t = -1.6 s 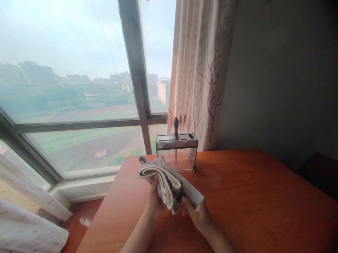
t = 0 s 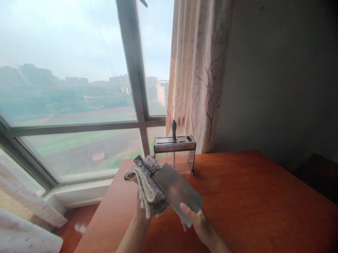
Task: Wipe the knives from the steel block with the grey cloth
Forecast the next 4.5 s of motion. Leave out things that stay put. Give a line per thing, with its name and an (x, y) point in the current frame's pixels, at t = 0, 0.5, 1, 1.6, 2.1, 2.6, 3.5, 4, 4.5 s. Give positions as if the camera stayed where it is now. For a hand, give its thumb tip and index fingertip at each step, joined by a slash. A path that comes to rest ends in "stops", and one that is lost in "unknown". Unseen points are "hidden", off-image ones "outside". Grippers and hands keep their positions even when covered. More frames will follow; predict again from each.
folded grey cloth: (147, 187) (156, 189) (165, 191) (152, 183) (138, 178) (152, 183) (131, 182) (135, 182) (135, 181)
black-handled steel cleaver: (169, 183) (162, 192) (166, 195) (170, 200) (160, 198) (168, 203) (161, 193) (164, 187) (174, 196)
right hand: (183, 204)/(183, 223) (179, 210)/(177, 223) unknown

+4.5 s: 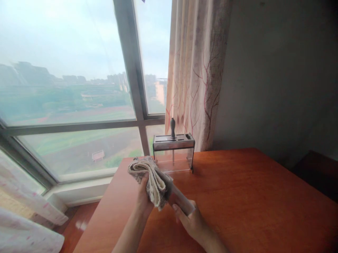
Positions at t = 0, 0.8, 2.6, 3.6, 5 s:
black-handled steel cleaver: (173, 193) (158, 197) (166, 182) (164, 194) (163, 196)
right hand: (175, 205)/(176, 217) (171, 214)/(175, 220) (187, 195)/(186, 206) (175, 211)/(176, 221) (174, 213)/(176, 220)

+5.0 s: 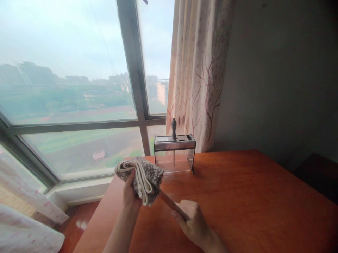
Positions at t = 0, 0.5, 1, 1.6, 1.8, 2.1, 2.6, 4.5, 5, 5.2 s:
folded grey cloth: (142, 179) (138, 176) (155, 186) (130, 175) (124, 173) (135, 173) (142, 174) (135, 179) (121, 174) (125, 173)
black-handled steel cleaver: (163, 197) (162, 199) (173, 185) (157, 195) (161, 192) (162, 190) (167, 191) (169, 189) (169, 182) (162, 192)
left hand: (136, 171)/(138, 167) (132, 170)/(135, 165) (154, 177)/(158, 175) unknown
right hand: (174, 213)/(176, 221) (176, 213)/(173, 214) (181, 204)/(180, 214) (176, 214)/(180, 224) (179, 213)/(181, 224) (179, 214)/(181, 225) (180, 211)/(178, 218) (182, 209)/(183, 220) (187, 212)/(183, 220) (180, 220)/(179, 229)

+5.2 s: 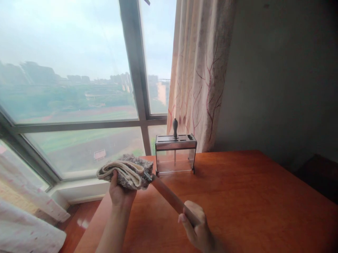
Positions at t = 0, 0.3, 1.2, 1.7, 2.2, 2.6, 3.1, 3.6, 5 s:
folded grey cloth: (127, 172) (137, 176) (150, 183) (148, 181) (159, 187) (156, 185) (165, 190) hidden (165, 189)
black-handled steel cleaver: (164, 191) (166, 191) (171, 189) (169, 188) (170, 178) (166, 175) (168, 165) hidden (174, 116)
left hand: (116, 171)/(121, 163) (129, 173)/(132, 165) (144, 174)/(147, 171) (143, 173)/(146, 171) (156, 176)/(160, 176) (152, 174)/(155, 173) (166, 181)/(167, 179) unknown

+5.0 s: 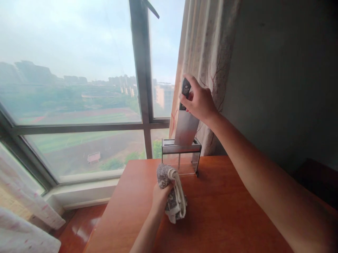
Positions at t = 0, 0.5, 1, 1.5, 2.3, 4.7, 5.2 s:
black-handled steel cleaver: (186, 121) (180, 124) (176, 126) (176, 127) (171, 148) stops
black-handled honing steel: (179, 160) (179, 160) (179, 160) (179, 160) hidden (186, 114) (187, 124)
right hand: (183, 96)/(182, 77) (171, 102)/(168, 82) (166, 105)/(162, 87) (170, 109)/(169, 94) (167, 132)/(167, 119) (186, 92)/(188, 84) (183, 96)/(187, 81)

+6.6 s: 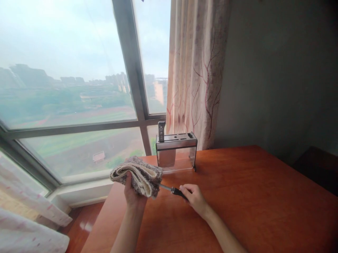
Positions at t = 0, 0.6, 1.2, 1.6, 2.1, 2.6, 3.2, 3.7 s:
folded grey cloth: (138, 176) (162, 181) (151, 180) (138, 178) (156, 179) (143, 179) (147, 179) (146, 180)
black-handled honing steel: (164, 187) (167, 183) (162, 189) (156, 190) (161, 185) (154, 190) (156, 192) (157, 190)
left hand: (130, 173)/(134, 165) (157, 175)/(160, 173) (145, 173)/(146, 170) (131, 174)/(133, 167) (152, 174)/(156, 171) (138, 172)/(142, 168) (142, 172)/(146, 169) (140, 173)/(144, 168)
right hand: (181, 186)/(185, 200) (178, 190)/(180, 200) (173, 197)/(171, 202) (174, 198)/(169, 201) (174, 196)/(170, 201) (170, 203)/(166, 200) (171, 205)/(164, 198) (173, 203)/(167, 194)

